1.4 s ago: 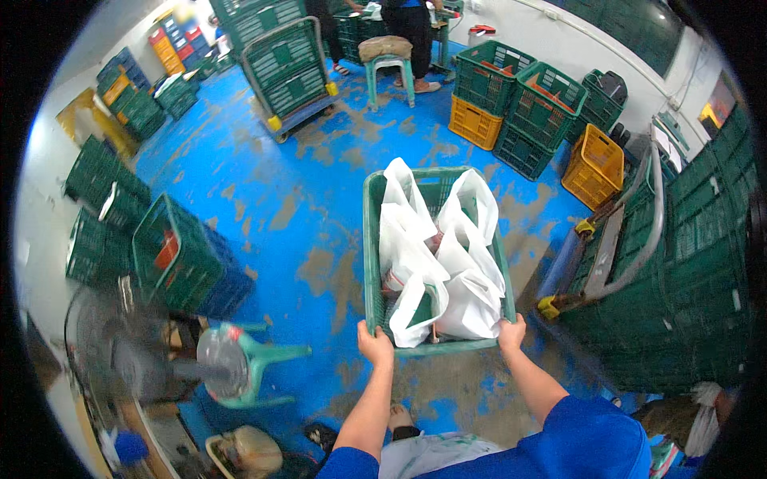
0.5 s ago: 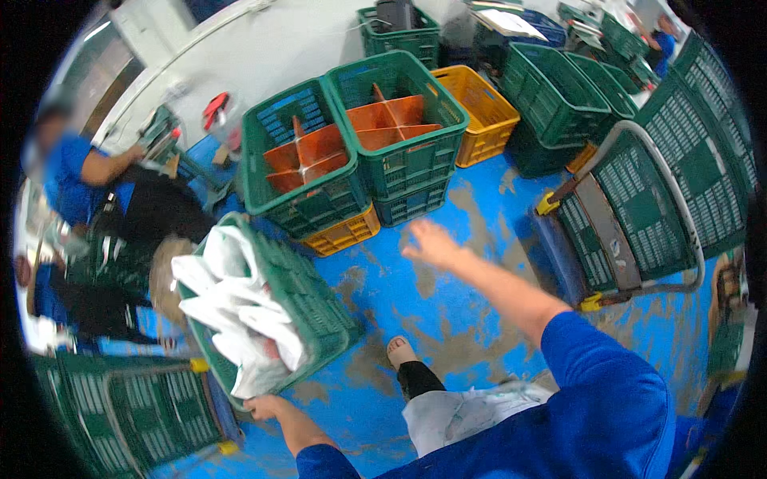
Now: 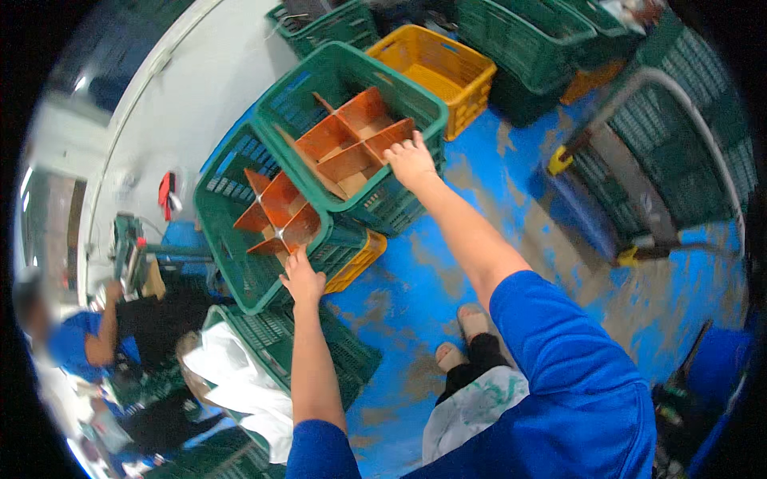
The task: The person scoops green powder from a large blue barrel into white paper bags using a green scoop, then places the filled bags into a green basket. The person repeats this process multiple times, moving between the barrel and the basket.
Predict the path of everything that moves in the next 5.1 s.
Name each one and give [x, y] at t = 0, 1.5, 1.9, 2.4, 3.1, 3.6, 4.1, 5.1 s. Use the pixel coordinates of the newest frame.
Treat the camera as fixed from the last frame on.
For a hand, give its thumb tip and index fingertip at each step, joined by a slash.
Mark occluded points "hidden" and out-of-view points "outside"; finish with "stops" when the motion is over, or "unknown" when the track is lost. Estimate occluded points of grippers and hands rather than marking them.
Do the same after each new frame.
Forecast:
green divided crate stack with yellow base: [261, 216] [640, 376] [711, 359] hidden hidden hidden hidden hidden
green divided crate stack: [350, 129] [652, 401] [696, 380] [740, 335] hidden hidden hidden hidden
left hand: [314, 281]/[300, 253] [644, 413]/[639, 405] [700, 406]/[703, 399] unknown
right hand: [399, 167]/[393, 159] [648, 472]/[654, 469] unknown

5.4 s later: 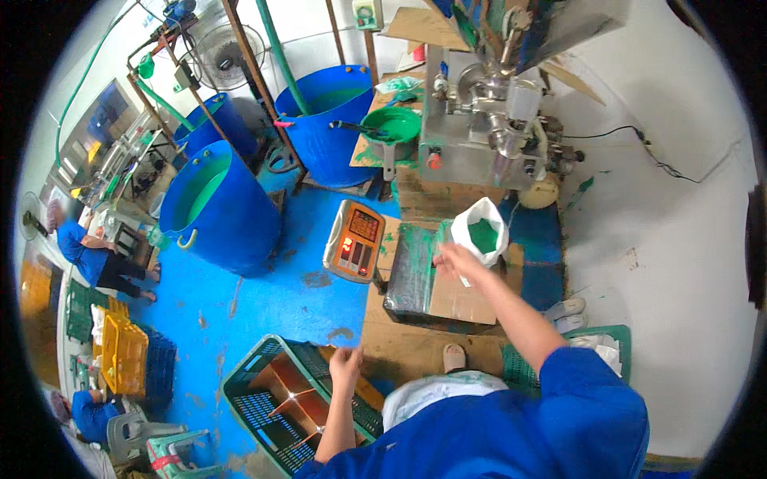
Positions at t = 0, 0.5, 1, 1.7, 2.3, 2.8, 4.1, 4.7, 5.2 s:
green-coated ladle with black handle: [357, 127] [357, 127] [376, 110] [412, 138] [463, 225] [445, 231] [398, 151] stops
white bag with red print: [479, 236] [479, 236] [479, 236] [479, 236] [479, 236] [479, 236] [487, 246] [427, 350] outside
left hand: [359, 348]/[358, 354] [346, 146]/[332, 139] [370, 106]/[357, 107] [375, 119]/[373, 125] [465, 213]/[460, 218] [415, 224]/[410, 230] [468, 263]/[463, 262] [398, 391]/[389, 384] outside
right hand: [440, 248]/[439, 254] [385, 157]/[386, 165] [368, 150]/[369, 157] [464, 264]/[460, 268] [563, 286]/[556, 291] [554, 283]/[548, 288] [496, 217]/[501, 219] [435, 311]/[441, 304] outside

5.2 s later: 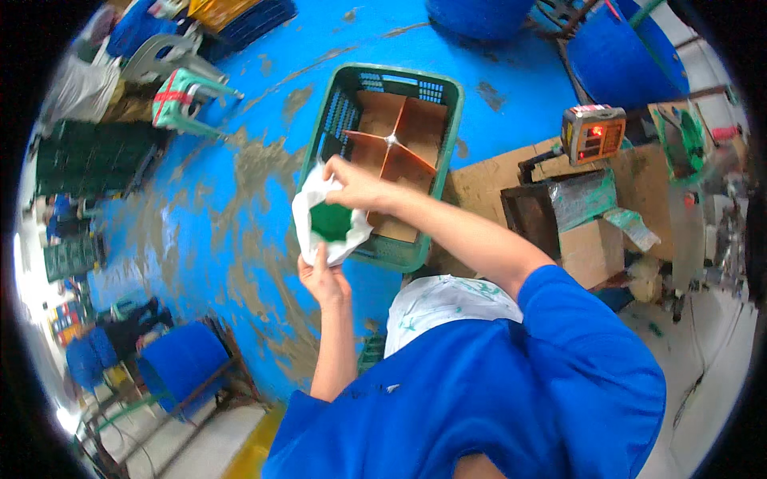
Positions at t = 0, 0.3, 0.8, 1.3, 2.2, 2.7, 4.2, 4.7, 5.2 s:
white bag with red print: [330, 219] [337, 213] [440, 219] stops
white bag with red print: hidden hidden hidden [509, 374] [599, 387] [632, 257] [643, 239] [663, 234] [665, 241]
left hand: [320, 247]/[312, 243] [302, 237]/[297, 238] [351, 125]/[343, 124] [581, 250]/[580, 244] [620, 356]/[605, 358] [637, 267]/[633, 249] [636, 232]/[639, 230] [651, 239]/[651, 238] [604, 234]/[603, 231]
right hand: [329, 199]/[329, 182] [338, 175]/[337, 161] [596, 246]/[591, 246] [508, 381]/[505, 387] [592, 373]/[596, 374] [633, 326]/[636, 325] [659, 251]/[652, 257] [666, 255]/[655, 244] [672, 254]/[664, 243]

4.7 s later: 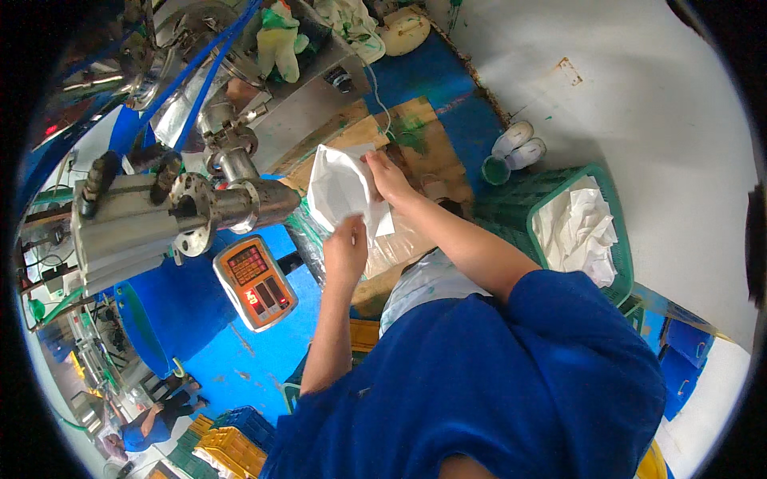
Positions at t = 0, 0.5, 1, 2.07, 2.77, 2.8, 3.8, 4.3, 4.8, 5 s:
green-coated ladle with black handle: hidden hidden hidden hidden hidden hidden [188, 241] [182, 244] [160, 249] [152, 269]
white bag with red print: [344, 192] [342, 177] [362, 210] stops
bundle of flat white bags: [575, 230] [575, 230] [575, 230] [610, 236] [663, 264] [652, 259] [572, 249] stops
left hand: [359, 228]/[359, 218] [381, 265]/[378, 261] [544, 221]/[540, 222] [566, 196]/[559, 180] [566, 199]/[567, 184] [562, 195]/[564, 178] [524, 309]/[518, 288] [202, 236]/[176, 231] [156, 239]/[159, 241] [146, 280]/[151, 282]
right hand: [371, 153]/[365, 168] [365, 136]/[357, 145] [568, 233]/[580, 220] [621, 275]/[620, 276] [692, 286]/[686, 286] [684, 277]/[678, 279] [492, 260]/[464, 275] [419, 239]/[403, 252] [443, 238]/[432, 245] [443, 230]/[432, 236]

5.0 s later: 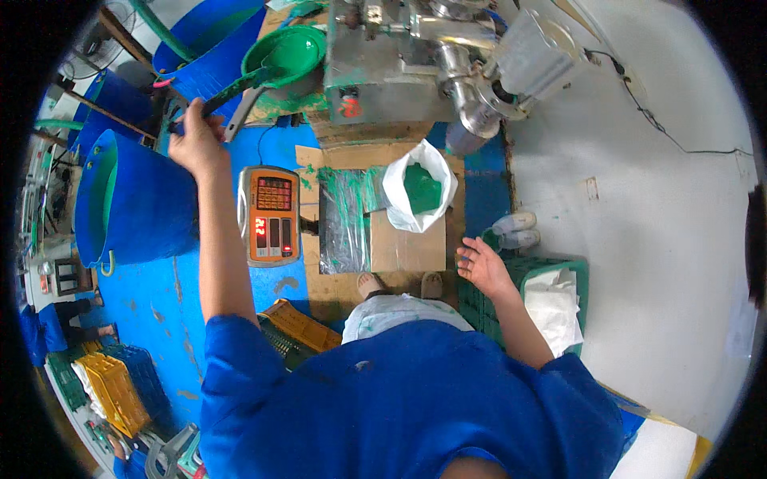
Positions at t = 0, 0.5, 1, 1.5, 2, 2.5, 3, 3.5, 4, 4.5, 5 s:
green-coated ladle with black handle: [237, 86] [422, 203] [406, 222] [405, 237] [325, 215] [256, 73] [298, 92] [298, 92] [298, 92] hidden hidden
white bag with red print: [419, 187] [419, 187] [419, 187] [419, 187] [419, 187] [419, 187] [425, 190] [430, 251] [311, 469] [292, 438] [283, 418]
left hand: [198, 101]/[199, 110] [425, 207]/[417, 204] [381, 229]/[381, 240] [370, 262]/[368, 270] [276, 248]/[278, 254] [251, 75]/[239, 69] [417, 222]/[416, 221] [405, 272]/[403, 279] outside [306, 451]/[313, 456] [282, 429]/[287, 431]
right hand: [480, 240]/[465, 243] [513, 225]/[501, 228] [532, 230]/[521, 233] [528, 229]/[518, 234] [515, 226]/[505, 231] [473, 189]/[468, 191] [432, 145]/[435, 152] [444, 220]/[445, 215] [302, 472]/[289, 467] [261, 432]/[253, 432] [256, 409]/[252, 408]

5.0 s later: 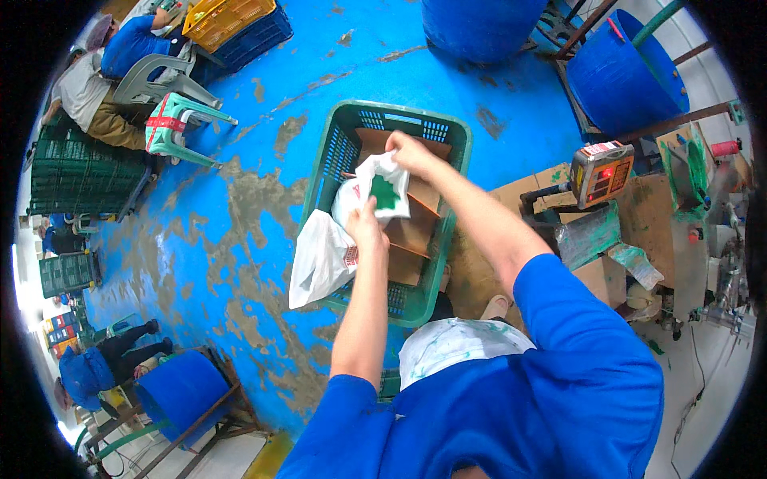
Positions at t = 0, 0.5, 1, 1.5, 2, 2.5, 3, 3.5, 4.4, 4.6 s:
white bag with red print: [375, 194] [360, 189] [379, 160] hidden hidden hidden hidden hidden hidden hidden
white bag with red print: hidden hidden hidden [536, 413] [602, 311] [637, 257] [642, 249] [654, 265] hidden hidden
left hand: [371, 196]/[368, 204] [337, 191]/[325, 201] [335, 183]/[329, 173] [599, 260]/[599, 255] [624, 299]/[616, 305] [648, 229]/[638, 231] [628, 257]/[636, 254] [655, 317]/[658, 309] [648, 408]/[654, 398] [627, 345]/[626, 363]
right hand: [389, 155]/[386, 149] [378, 142]/[376, 137] [512, 213]/[512, 214] [548, 415]/[538, 411] [621, 309]/[609, 307] [654, 282]/[644, 283] [668, 278]/[660, 276] [672, 278]/[662, 267] [655, 424]/[663, 400] [674, 441]/[685, 419]

